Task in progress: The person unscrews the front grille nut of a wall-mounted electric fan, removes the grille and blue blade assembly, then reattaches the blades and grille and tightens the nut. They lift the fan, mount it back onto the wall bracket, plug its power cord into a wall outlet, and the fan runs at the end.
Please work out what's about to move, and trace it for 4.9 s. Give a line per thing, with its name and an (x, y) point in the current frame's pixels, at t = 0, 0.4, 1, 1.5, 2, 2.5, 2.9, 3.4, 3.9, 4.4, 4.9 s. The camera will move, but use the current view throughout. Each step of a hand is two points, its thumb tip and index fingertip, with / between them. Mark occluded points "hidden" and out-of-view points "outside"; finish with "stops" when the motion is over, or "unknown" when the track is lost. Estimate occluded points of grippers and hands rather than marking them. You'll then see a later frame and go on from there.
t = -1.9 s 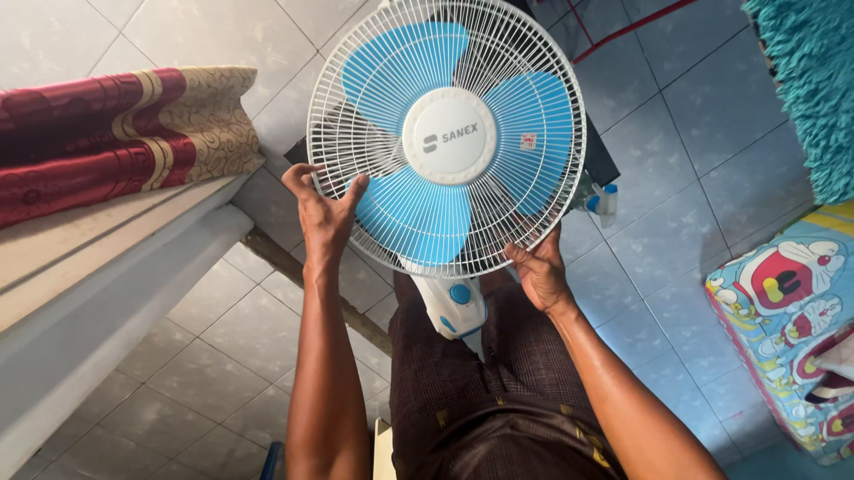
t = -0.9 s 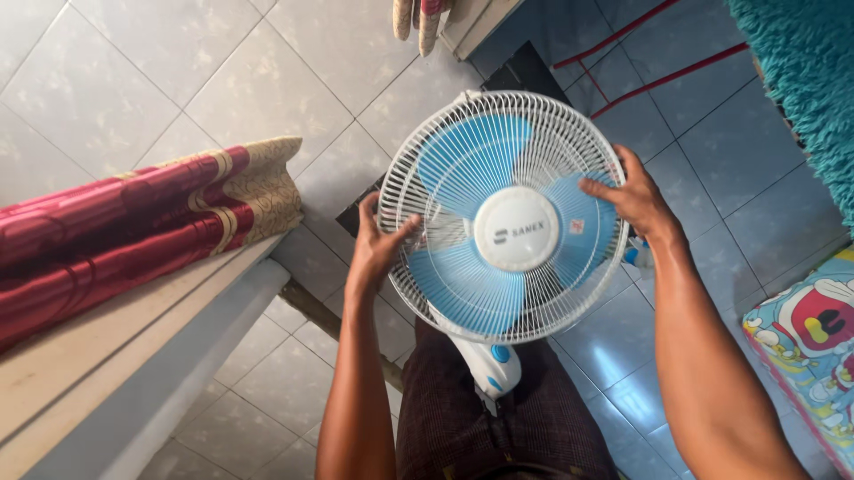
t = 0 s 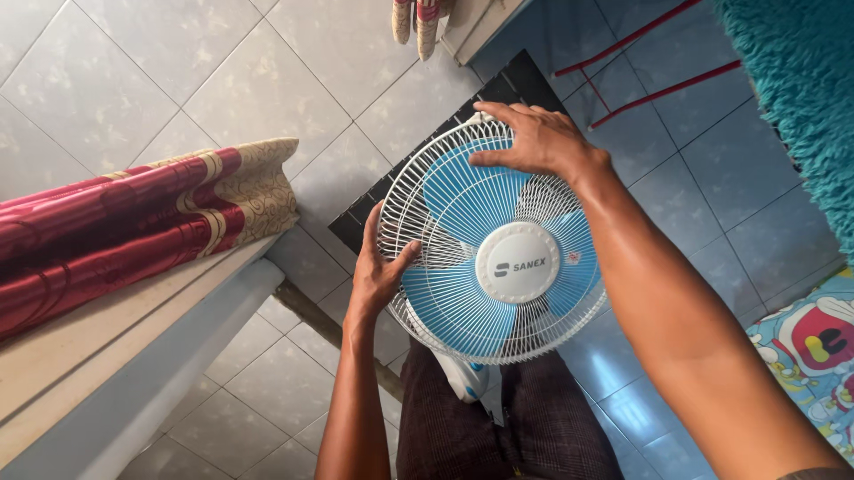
screwdriver with black and red handle: hidden hidden (361, 204) (410, 140) (415, 137) (414, 144) (412, 140) (414, 141) (415, 135) (416, 133) (420, 128)
left hand: (418, 245)/(385, 203) (391, 217)/(398, 208) (368, 219)/(366, 200) (397, 158)/(402, 134) (398, 148)/(396, 136) (394, 144)/(390, 153) (390, 143)/(387, 146) (392, 142)/(391, 150) (400, 140)/(394, 142) (402, 148)/(396, 137) (405, 150)/(400, 132)
right hand: (473, 166)/(481, 104) (478, 168)/(486, 109) (499, 119)/(499, 116) (494, 123)/(495, 121) stops

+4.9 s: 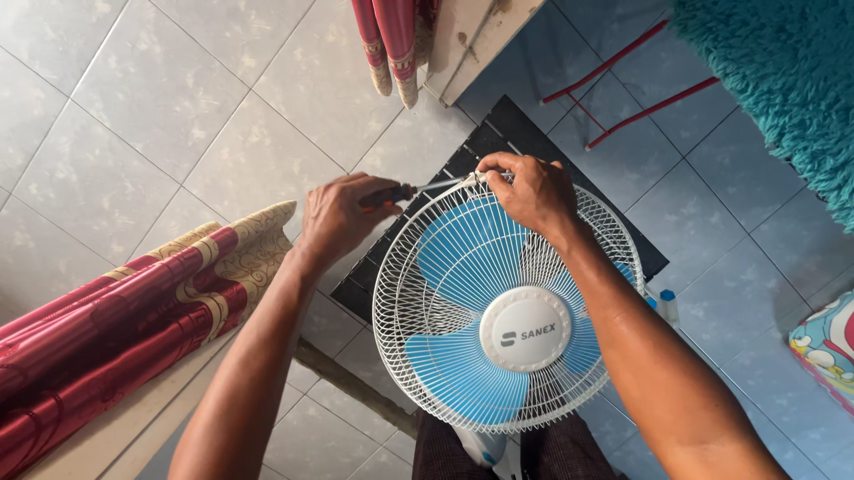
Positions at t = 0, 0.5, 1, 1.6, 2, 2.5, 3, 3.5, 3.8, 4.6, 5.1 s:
left hand: (396, 215)/(390, 196) (396, 216)/(398, 193) (393, 208)/(397, 198) (397, 211)/(399, 192) (385, 196)/(391, 221) (390, 186)/(391, 204) (394, 194)/(400, 192) (398, 212)/(397, 191) (395, 204)/(391, 230) (407, 219)/(406, 194) (406, 219)/(403, 196)

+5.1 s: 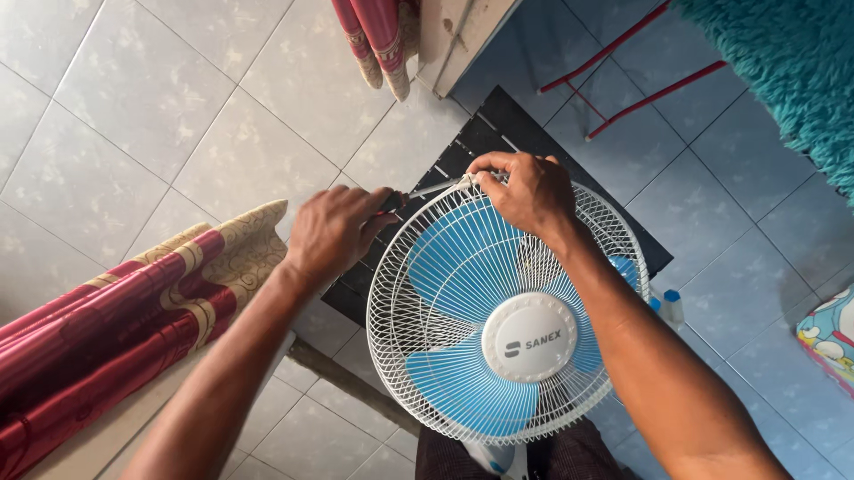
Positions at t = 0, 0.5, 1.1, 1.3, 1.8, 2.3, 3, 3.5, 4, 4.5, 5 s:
white electric fan with blue blades: (522, 331) (523, 334) (522, 335) (525, 333) (527, 333) (529, 334) (529, 335) (540, 333) (534, 330) (528, 319) (522, 308)
left hand: (392, 221)/(388, 196) (385, 212)/(388, 202) (390, 216)/(386, 208) (393, 217)/(386, 196) (396, 222)/(395, 196) (391, 212)/(395, 206) (389, 217)/(390, 204) (375, 225)/(372, 202) (405, 305)/(398, 291) (413, 383)/(396, 338) (424, 386)/(396, 340)
right hand: (479, 177)/(473, 177) (479, 179)/(473, 179) (477, 180)/(473, 179) (483, 178)/(476, 176) (486, 178)/(479, 175) (485, 178)/(480, 176) (484, 179)/(480, 173) (494, 178)/(489, 175) (487, 176)/(483, 173) (475, 171)/(472, 161) (636, 362)/(675, 340)

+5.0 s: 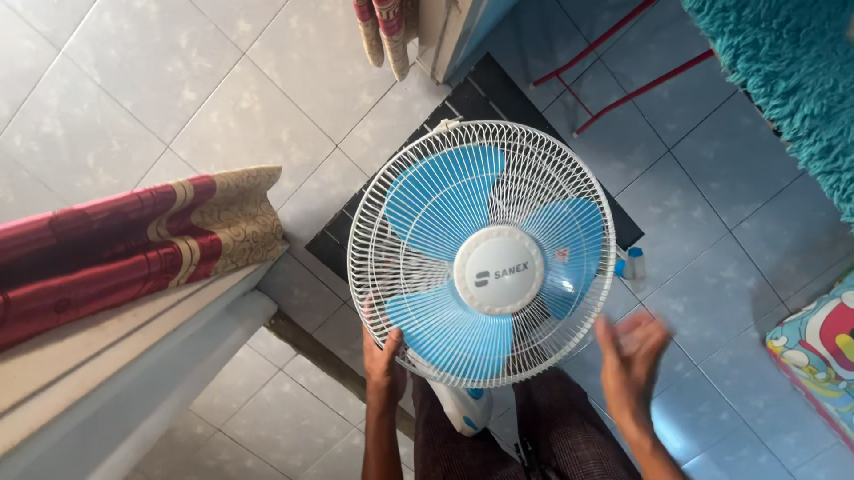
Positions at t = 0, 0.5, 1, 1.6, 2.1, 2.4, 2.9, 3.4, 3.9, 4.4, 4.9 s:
white electric fan with blue blades: (495, 267) (478, 263) (478, 246) (466, 252) (430, 373) outside outside outside outside outside outside
left hand: (396, 329)/(374, 293) (394, 362)/(376, 319) (458, 342)/(454, 315) (460, 346)/(452, 322) (469, 438)/(444, 415) outside outside outside outside outside outside
right hand: (597, 319)/(635, 304) (568, 311)/(544, 291) (569, 306)/(541, 284) (585, 374)/(578, 321) outside/(647, 416) outside outside outside outside outside outside

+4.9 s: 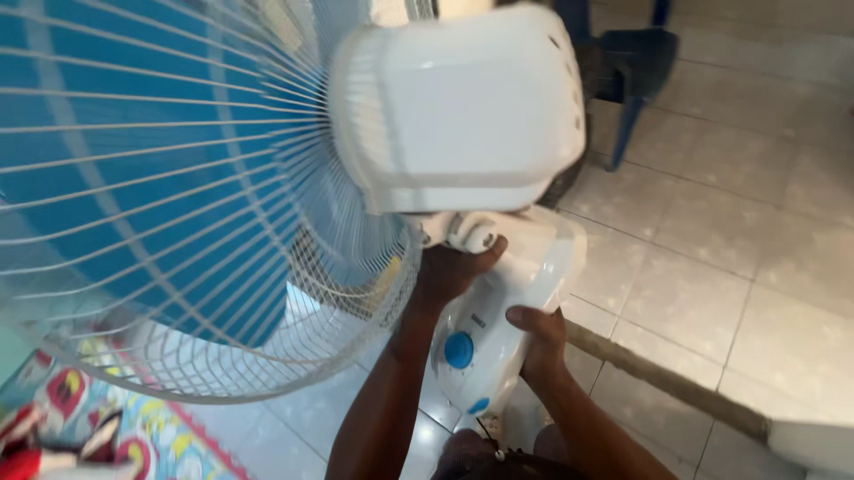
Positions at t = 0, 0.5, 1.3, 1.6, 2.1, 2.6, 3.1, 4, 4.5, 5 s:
white electric fan with blue blades: (340, 160) (181, 172) outside outside outside hidden hidden hidden hidden hidden
left hand: (506, 245)/(493, 224) (422, 197)/(412, 185) (151, 138)/(139, 119) (93, 78)/(86, 67) outside outside outside outside outside unknown
right hand: (519, 316)/(508, 278) (476, 293)/(465, 225) (261, 244)/(304, 104) (225, 182)/(244, 78) (176, 127)/(194, 30) outside outside outside outside outside

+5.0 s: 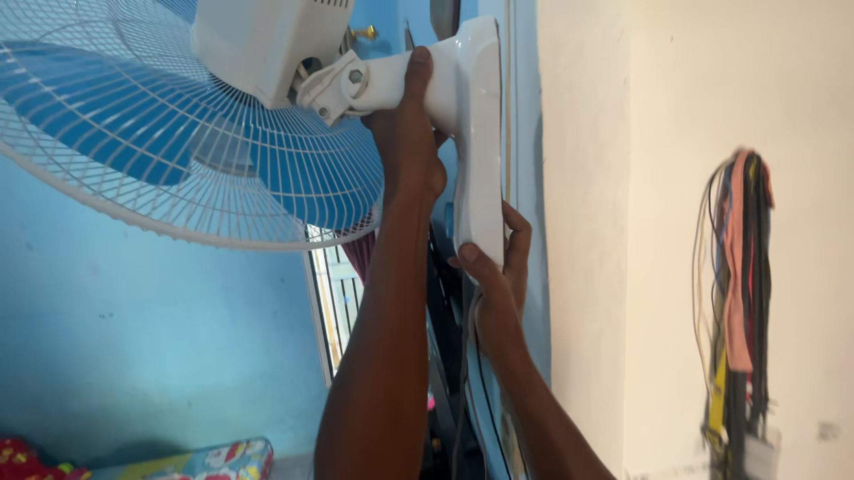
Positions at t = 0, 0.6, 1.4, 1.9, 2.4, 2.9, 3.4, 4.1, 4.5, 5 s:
white electric fan with blue blades: (260, 80) outside outside outside outside outside outside outside outside outside
left hand: (422, 63)/(384, 85) outside outside outside outside outside outside outside outside outside
right hand: (466, 247)/(500, 202) (468, 158)/(494, 112) (469, 54)/(491, 14) outside outside outside outside outside outside outside

